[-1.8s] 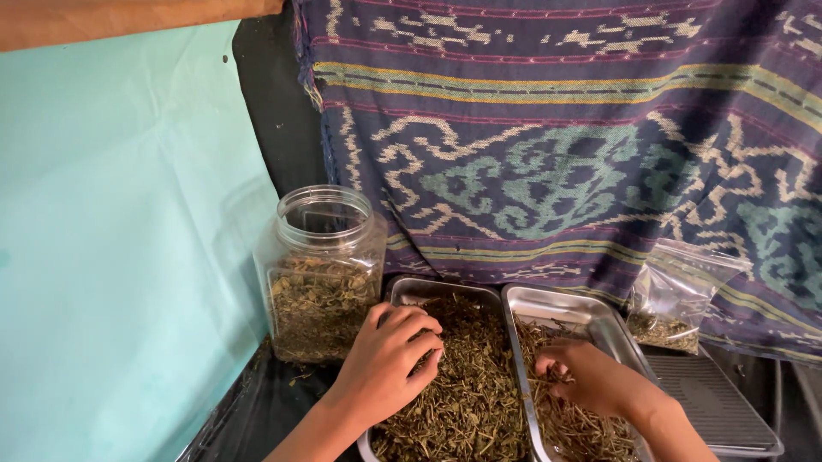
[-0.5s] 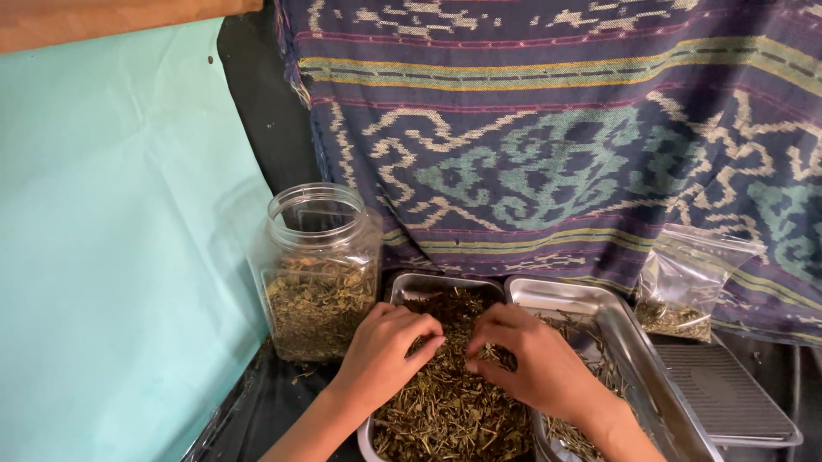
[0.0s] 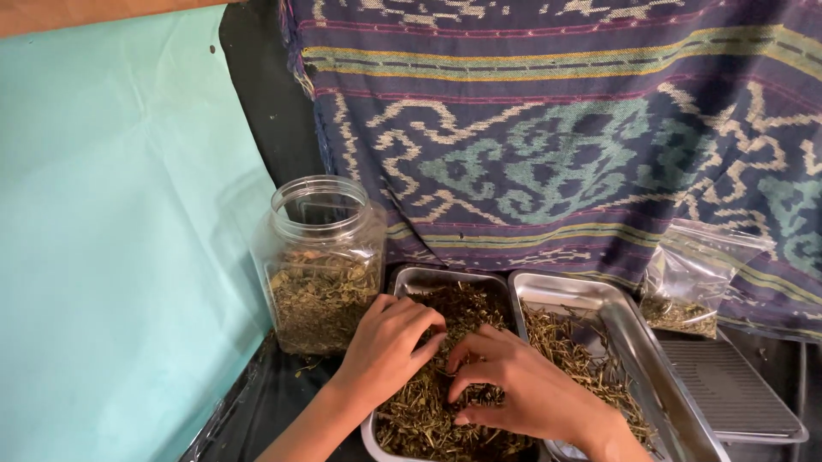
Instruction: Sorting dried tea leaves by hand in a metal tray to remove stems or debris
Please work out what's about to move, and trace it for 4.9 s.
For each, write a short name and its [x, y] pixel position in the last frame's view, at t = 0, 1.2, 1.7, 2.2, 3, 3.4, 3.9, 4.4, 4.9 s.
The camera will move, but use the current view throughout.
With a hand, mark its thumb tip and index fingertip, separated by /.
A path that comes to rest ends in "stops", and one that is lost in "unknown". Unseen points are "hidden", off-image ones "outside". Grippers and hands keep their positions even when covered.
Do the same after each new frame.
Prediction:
small dried tea leaf piece: hidden hidden hidden [460, 344] [445, 290] hidden hidden hidden hidden
left hand: [443, 337]/[439, 327] [433, 328]/[439, 324] [431, 329]/[436, 322] [440, 333]/[449, 325] [435, 303]/[437, 293] [334, 206]/[340, 203] [448, 342]/[454, 334] [459, 375]/[443, 366] [453, 349]/[451, 345]
right hand: [451, 426]/[451, 405] [466, 360]/[455, 335] [443, 420]/[439, 407] [466, 353]/[458, 342] [482, 328]/[476, 324] [484, 328]/[478, 324] [463, 382]/[452, 345] [473, 356]/[465, 346] [468, 343]/[463, 328]

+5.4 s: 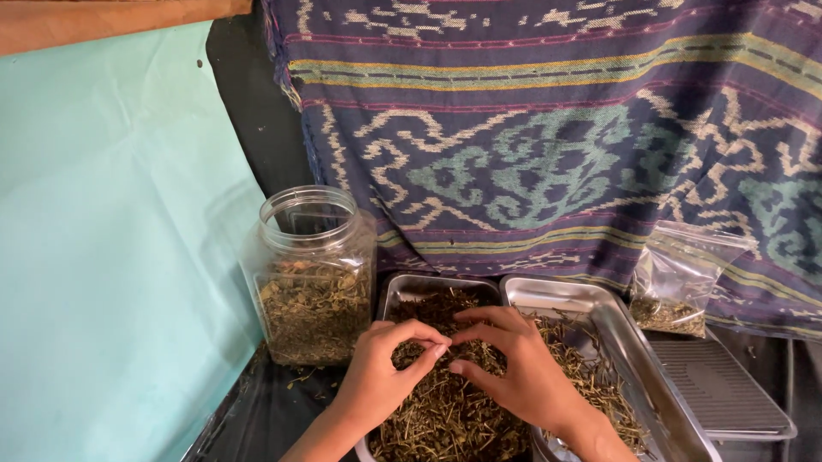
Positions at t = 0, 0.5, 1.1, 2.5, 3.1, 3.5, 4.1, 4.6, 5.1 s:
left hand: [446, 347]/[448, 344] [433, 359]/[431, 361] [433, 355]/[432, 357] [446, 359]/[448, 356] [440, 356]/[440, 357] [440, 355]/[438, 353] [463, 377]/[458, 365] [458, 371]/[451, 370] [438, 350]/[436, 348]
right hand: [450, 366]/[449, 341] [542, 339]/[541, 342] [468, 386]/[468, 378] [482, 357]/[479, 348] [486, 373]/[487, 364] [466, 407]/[460, 395] [462, 372]/[467, 374] [461, 371]/[467, 373] [462, 451]/[462, 429]

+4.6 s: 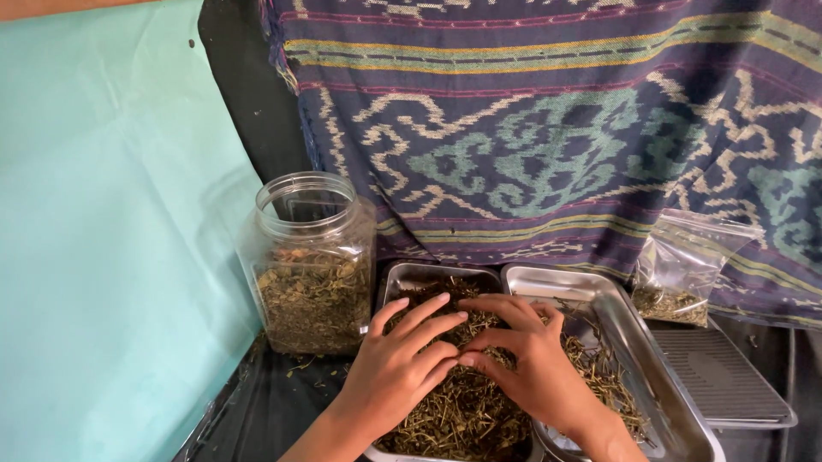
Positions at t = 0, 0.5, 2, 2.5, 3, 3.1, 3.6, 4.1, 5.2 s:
small yellow-green tea leaf piece: hidden [439, 337] [459, 346] [460, 351] [362, 203] [331, 183] hidden hidden hidden
left hand: [457, 361]/[451, 360] [438, 340]/[436, 338] [454, 355]/[455, 346] [455, 357]/[454, 351] [360, 209]/[353, 211] [325, 186]/[325, 188] [390, 263]/[378, 262] [455, 390]/[416, 315] [443, 334]/[432, 329]
right hand: [461, 361]/[466, 363] [461, 440]/[461, 418] [464, 356]/[461, 354] [465, 354]/[464, 353] [471, 356]/[467, 357] [470, 359]/[468, 361] [470, 358]/[467, 360] [469, 361]/[469, 364] [474, 351]/[479, 351]

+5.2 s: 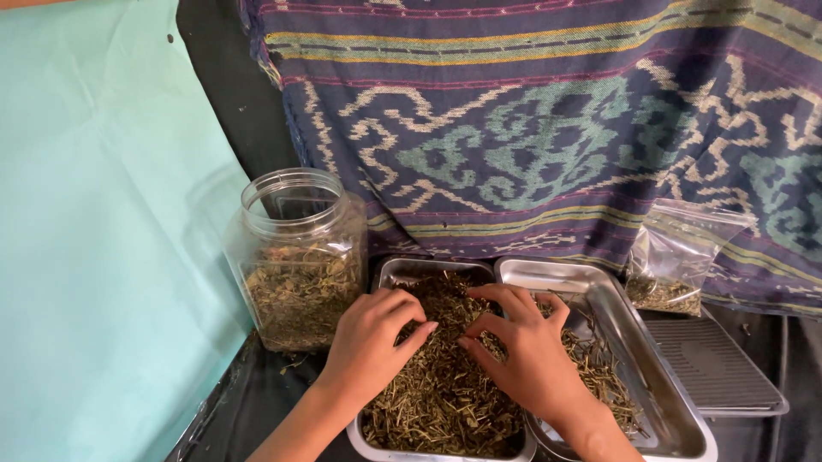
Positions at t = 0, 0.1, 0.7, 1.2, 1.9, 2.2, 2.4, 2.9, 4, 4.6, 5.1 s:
left hand: [434, 327]/[423, 323] [429, 326]/[422, 320] [425, 345]/[420, 343] [450, 356]/[444, 345] [432, 343]/[430, 339] [427, 343]/[427, 340] [428, 343]/[428, 339] [437, 346]/[436, 337] [421, 333]/[418, 337] [439, 349]/[438, 330] [432, 341]/[430, 336]
right hand: [464, 343]/[470, 344] [464, 344]/[464, 341] [468, 348]/[464, 345] [457, 352]/[456, 352] [492, 324]/[493, 313] [539, 307]/[547, 297] [462, 366]/[458, 348] [455, 356]/[453, 352] [454, 361]/[442, 340] [451, 350]/[445, 342] [456, 345]/[449, 341]

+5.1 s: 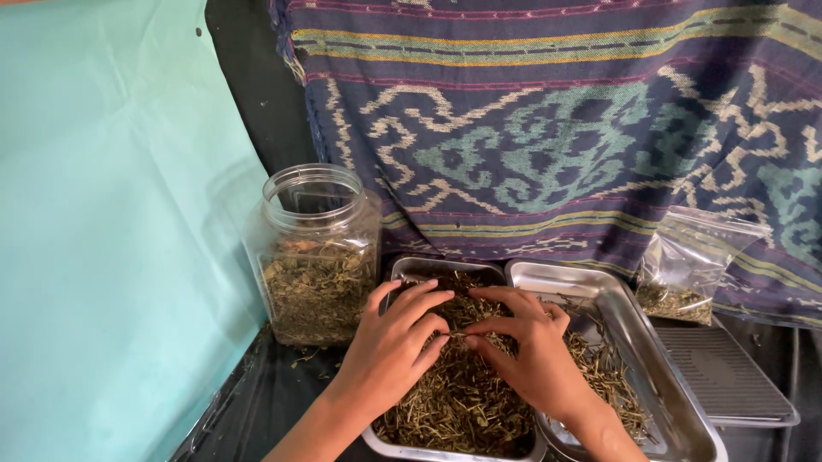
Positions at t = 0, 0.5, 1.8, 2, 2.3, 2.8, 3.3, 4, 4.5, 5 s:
left hand: [446, 339]/[444, 333] [444, 340]/[441, 333] [421, 378]/[406, 364] [418, 364]/[409, 364] [422, 345]/[425, 337] [397, 349]/[415, 336] [446, 350]/[443, 342] [435, 331]/[438, 325] [435, 333]/[437, 332] [440, 338]/[439, 335]
right hand: [469, 344]/[463, 339] [470, 343]/[467, 340] [485, 353]/[485, 360] [472, 369]/[479, 375] [466, 367]/[475, 372] [470, 364]/[478, 368] [465, 343]/[466, 341] [534, 311]/[532, 304] [507, 336]/[498, 313] [507, 340]/[502, 339]

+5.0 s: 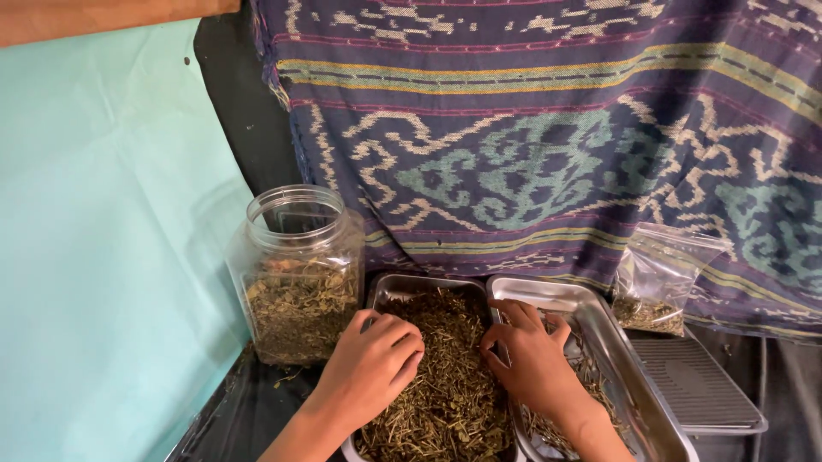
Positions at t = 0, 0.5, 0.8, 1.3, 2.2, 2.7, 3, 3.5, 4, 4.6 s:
left hand: [421, 354]/[421, 351] [420, 356]/[422, 352] [420, 355]/[420, 352] [420, 354]/[423, 349] [420, 353]/[420, 349] [420, 355]/[420, 351] [448, 386]/[444, 372] [442, 363]/[441, 355] [418, 349]/[414, 354] [423, 356]/[421, 357]
right hand: [488, 355]/[483, 354] [479, 356]/[475, 335] [474, 361]/[473, 362] [463, 358]/[464, 357] [457, 389]/[451, 375] [466, 361]/[466, 363] [459, 368]/[457, 366] [452, 376]/[447, 368] [523, 343]/[516, 322] [486, 372]/[487, 376]

